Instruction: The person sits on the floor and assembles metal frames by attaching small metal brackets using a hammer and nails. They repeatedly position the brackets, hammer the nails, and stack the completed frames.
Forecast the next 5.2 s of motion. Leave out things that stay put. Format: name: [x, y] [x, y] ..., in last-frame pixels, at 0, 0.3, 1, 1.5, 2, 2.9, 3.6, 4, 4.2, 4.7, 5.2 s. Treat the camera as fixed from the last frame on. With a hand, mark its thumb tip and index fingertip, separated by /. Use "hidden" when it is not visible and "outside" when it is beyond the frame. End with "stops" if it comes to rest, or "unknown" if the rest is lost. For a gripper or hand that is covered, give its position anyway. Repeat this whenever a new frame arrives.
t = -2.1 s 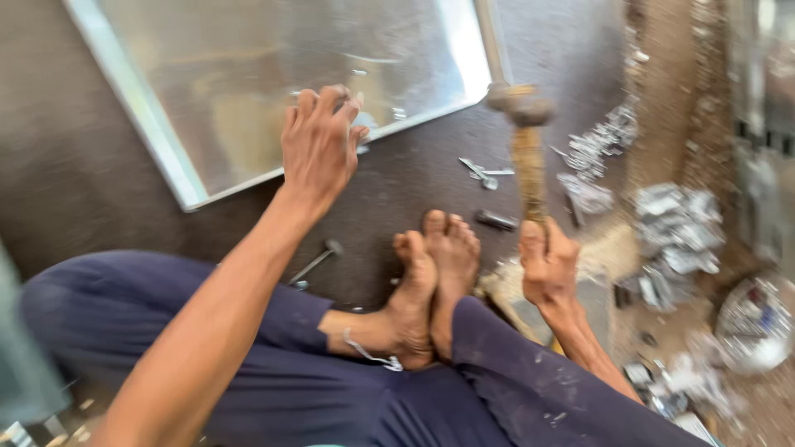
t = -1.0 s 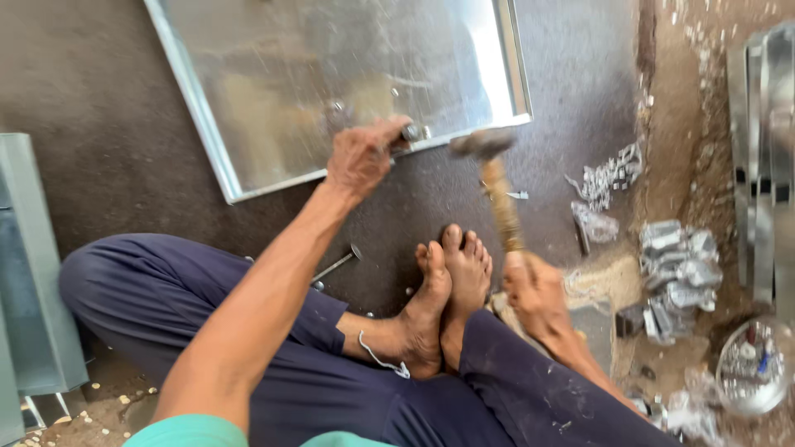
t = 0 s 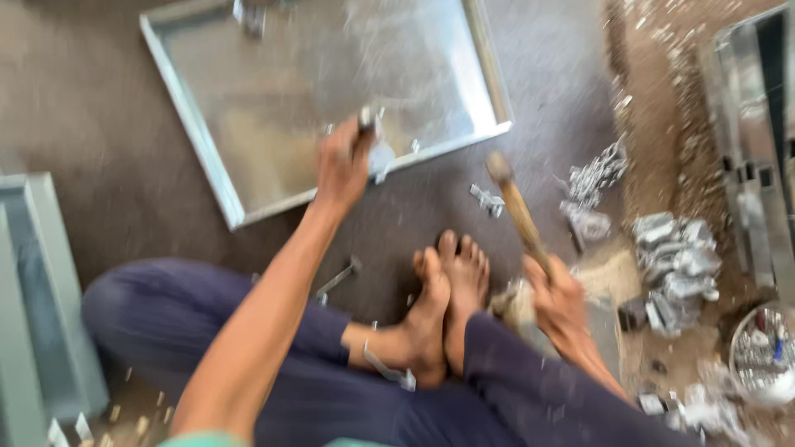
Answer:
wooden-handled ball-peen hammer: [515, 209] [552, 253] [498, 217] [498, 217] [498, 217] [529, 238] [443, 194] [445, 178] [391, 188] [601, 217] [648, 262]
short dark steel punch: [365, 122] [392, 240] [391, 270] [391, 270] [391, 270] [363, 185] [355, 167] [355, 161] [354, 173] [364, 163] [364, 154]
rectangular sheet-metal tray frame: [325, 87] [325, 87] [328, 125] [341, 132] [335, 137] [323, 125] stops
left hand: [376, 142]/[380, 136] [388, 225]/[378, 197] [352, 195]/[349, 146] [347, 183]/[352, 140] [349, 191]/[353, 150] [373, 210]/[366, 184] [343, 170]/[358, 154] [344, 165]/[356, 149] [339, 167]/[358, 150] [352, 174]/[359, 154] [345, 167]/[356, 149]
right hand: [529, 273]/[534, 278] [577, 289]/[587, 290] [425, 213]/[410, 200] [462, 133]/[463, 136] [458, 139]/[467, 141] [554, 284]/[574, 275] [476, 261]/[470, 260] [473, 246]/[469, 250] [457, 234]/[466, 251] [531, 255]/[513, 252] [483, 251]/[476, 242]

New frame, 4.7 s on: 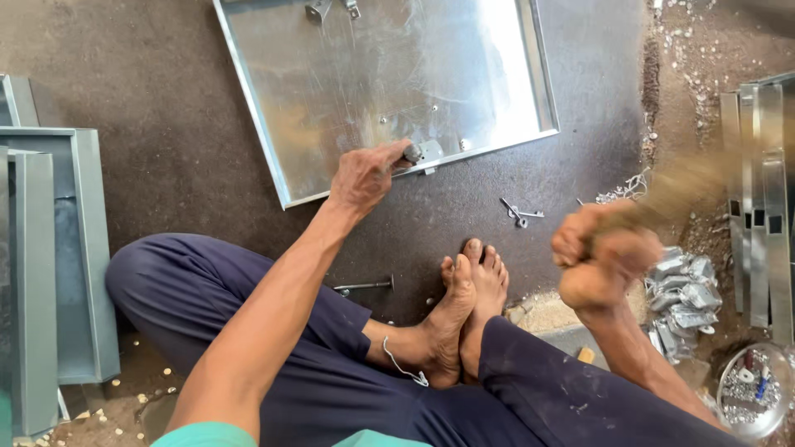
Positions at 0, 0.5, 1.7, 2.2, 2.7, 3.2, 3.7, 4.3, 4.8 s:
wooden-handled ball-peen hammer: [677, 192] [704, 232] [573, 230] stops
short dark steel punch: [411, 154] [412, 144] [458, 223] stops
rectangular sheet-metal tray frame: [388, 75] [388, 75] outside outside outside outside outside [434, 16] [411, 106]
small silver key: [513, 212] [513, 212] [502, 194] [510, 157] [438, 69] outside [480, 10] [467, 26] [508, 224]
small silver key: [530, 215] [530, 215] [530, 215] [530, 215] [530, 215] [530, 215] [530, 215] [530, 215] [516, 231]
left hand: [398, 164]/[407, 145] [392, 156]/[406, 140] outside outside outside outside outside outside [416, 198]/[423, 183]
right hand: [574, 252]/[554, 249] [523, 246]/[515, 238] [508, 196]/[512, 188] [513, 145]/[504, 143] [459, 63]/[456, 50] [505, 6]/outside [515, 16]/[472, 41] [483, 73]/[443, 115] [514, 235]/[517, 222]

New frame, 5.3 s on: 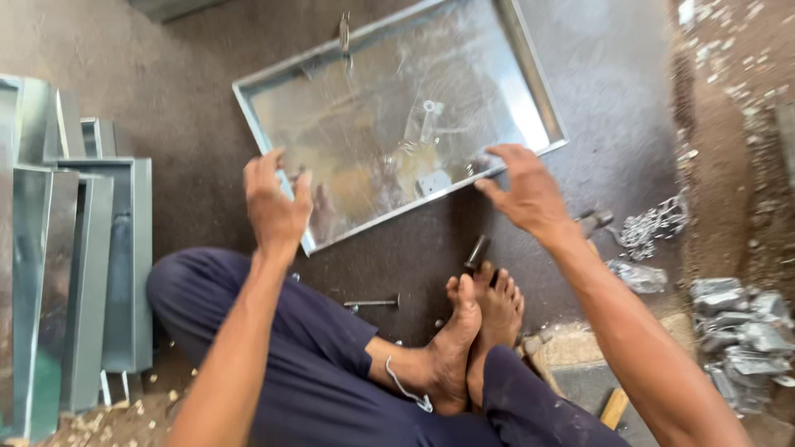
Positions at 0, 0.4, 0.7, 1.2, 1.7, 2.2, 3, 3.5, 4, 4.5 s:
short dark steel punch: [477, 253] [477, 253] [477, 253] [477, 253] [477, 253] [465, 257] hidden hidden hidden [455, 296]
rectangular sheet-metal tray frame: [400, 118] [396, 106] [381, 108] [351, 64] outside outside outside outside hidden hidden
rectangular sheet-metal tray frame: hidden hidden hidden hidden hidden hidden outside outside [46, 238] [369, 149]
left hand: [308, 173]/[279, 147] [357, 40]/[343, 26] [387, 229]/[391, 230] [339, 167]/[338, 172] outside [353, 204]/[348, 212] outside outside [334, 340]/[333, 300] [381, 233]/[397, 243]
right hand: [481, 186]/[490, 152] [467, 193]/[466, 157] [474, 181]/[465, 171] [480, 193]/[490, 172] [485, 229]/[484, 218] [457, 233]/[464, 220] outside outside [455, 263]/[392, 255] [481, 240]/[453, 222]

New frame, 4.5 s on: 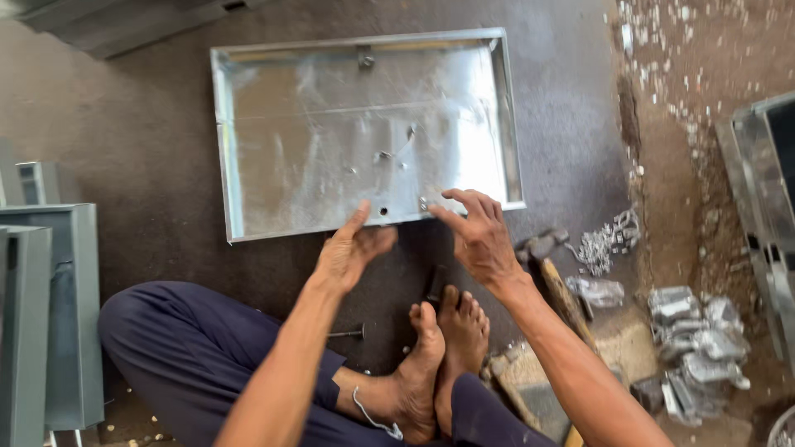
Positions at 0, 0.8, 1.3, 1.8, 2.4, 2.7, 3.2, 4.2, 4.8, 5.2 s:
short dark steel punch: [436, 283] [537, 312] [565, 335] stops
rectangular sheet-metal tray frame: [366, 134] [390, 144] stops
small silver lock plate: hidden hidden hidden hidden hidden hidden hidden hidden [568, 318] [446, 259]
clear plastic wrapper: [606, 282] [606, 282] [606, 282] [606, 282] [606, 282] [601, 332] hidden hidden hidden hidden
clear plastic wrapper: hidden hidden hidden hidden hidden hidden hidden [758, 384] [596, 319] [513, 307]
tangle of white strings: [635, 220] [635, 220] [635, 220] [631, 219] [657, 294] [599, 330] hidden hidden hidden hidden
left hand: [369, 224]/[383, 234] [425, 180]/[416, 163] [521, 283]/[523, 273] [509, 287]/[511, 279] [508, 290]/[510, 281] [500, 276]/[504, 267] [536, 325]/[539, 316] [570, 321]/[571, 313] [535, 326]/[560, 292] [500, 303]/[507, 269]
right hand: [462, 232]/[437, 214] [541, 314]/[547, 317] [676, 232]/[685, 217] [667, 230]/[671, 223] [697, 317]/[701, 317] [631, 355]/[633, 347] [610, 395]/[610, 390] [766, 381]/[769, 375] [591, 325]/[585, 309] [499, 327]/[499, 296]

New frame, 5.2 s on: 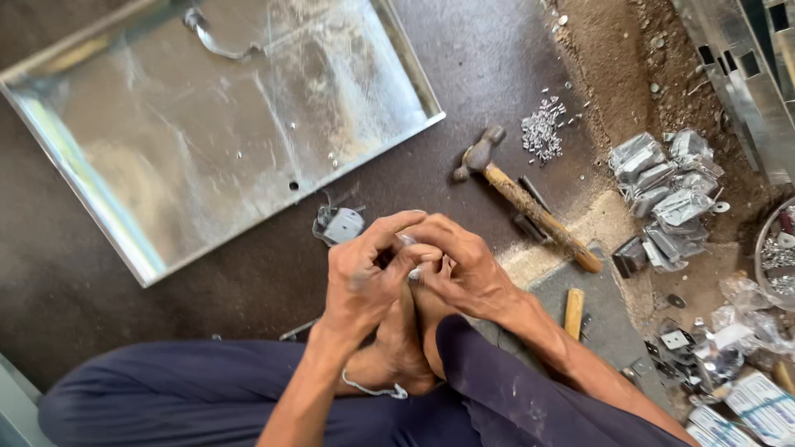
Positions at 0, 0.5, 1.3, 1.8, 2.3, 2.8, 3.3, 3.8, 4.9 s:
small silver lock plate: [340, 225] [346, 242] [339, 294] [335, 327] [393, 255] [380, 265] [385, 262] [374, 226] [380, 227]
small silver key: hidden hidden hidden [511, 201] [464, 237] [417, 263] [421, 267] [409, 249] [403, 243]
silver key on white string: hidden [348, 201] [454, 444] [508, 193] [473, 207] stops
clear plastic wrapper: [412, 255] [560, 298] stops
left hand: [415, 242]/[407, 207] [360, 260]/[351, 227] [417, 408]/[420, 370] [364, 344]/[347, 296] [412, 286]/[378, 234] [381, 285]/[368, 242] [387, 268]/[385, 255] [378, 225]/[368, 240] [383, 225]/[375, 236]
right hand: [431, 260]/[418, 232] [489, 282]/[491, 241] [438, 428]/[482, 406] [501, 223]/[495, 197] [467, 234]/[465, 216] [430, 259]/[422, 239] [423, 265]/[414, 252] [414, 249]/[411, 232] [412, 246]/[409, 235]

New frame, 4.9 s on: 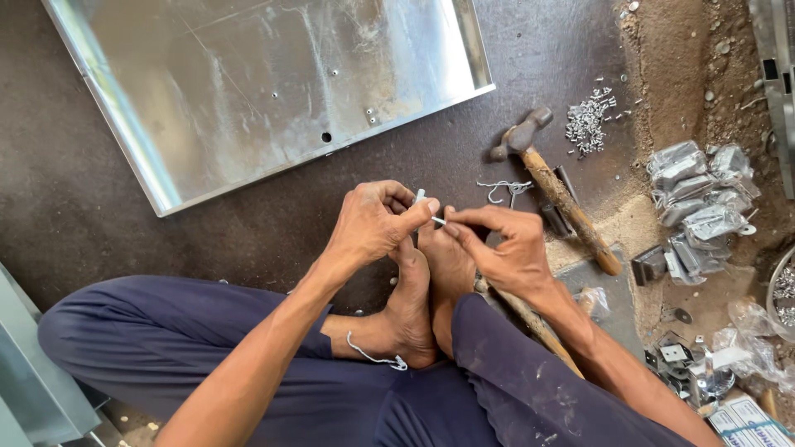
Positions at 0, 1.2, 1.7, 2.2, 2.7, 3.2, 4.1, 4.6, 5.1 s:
rectangular sheet-metal tray frame: [276, 60] [295, 54] hidden outside [8, 278] [318, 113] [311, 125] [333, 126] [215, 79]
small silver lock plate: [419, 200] [369, 208] stops
small silver key: [439, 220] [530, 254] stops
left hand: [432, 203]/[417, 211] [331, 168]/[302, 129] [204, 254]/outside [334, 346]/[159, 199] [355, 213]/[164, 117] [323, 30]/[220, 26] [350, 32]/[226, 3] [275, 15]/[148, 55] [290, 240]/[256, 225]
right hand: [457, 230]/[455, 217] [525, 143]/[560, 93] [336, 265]/[341, 138] [351, 336]/[331, 269] [431, 204]/[405, 155] outside outside outside [422, 172]/[409, 167]

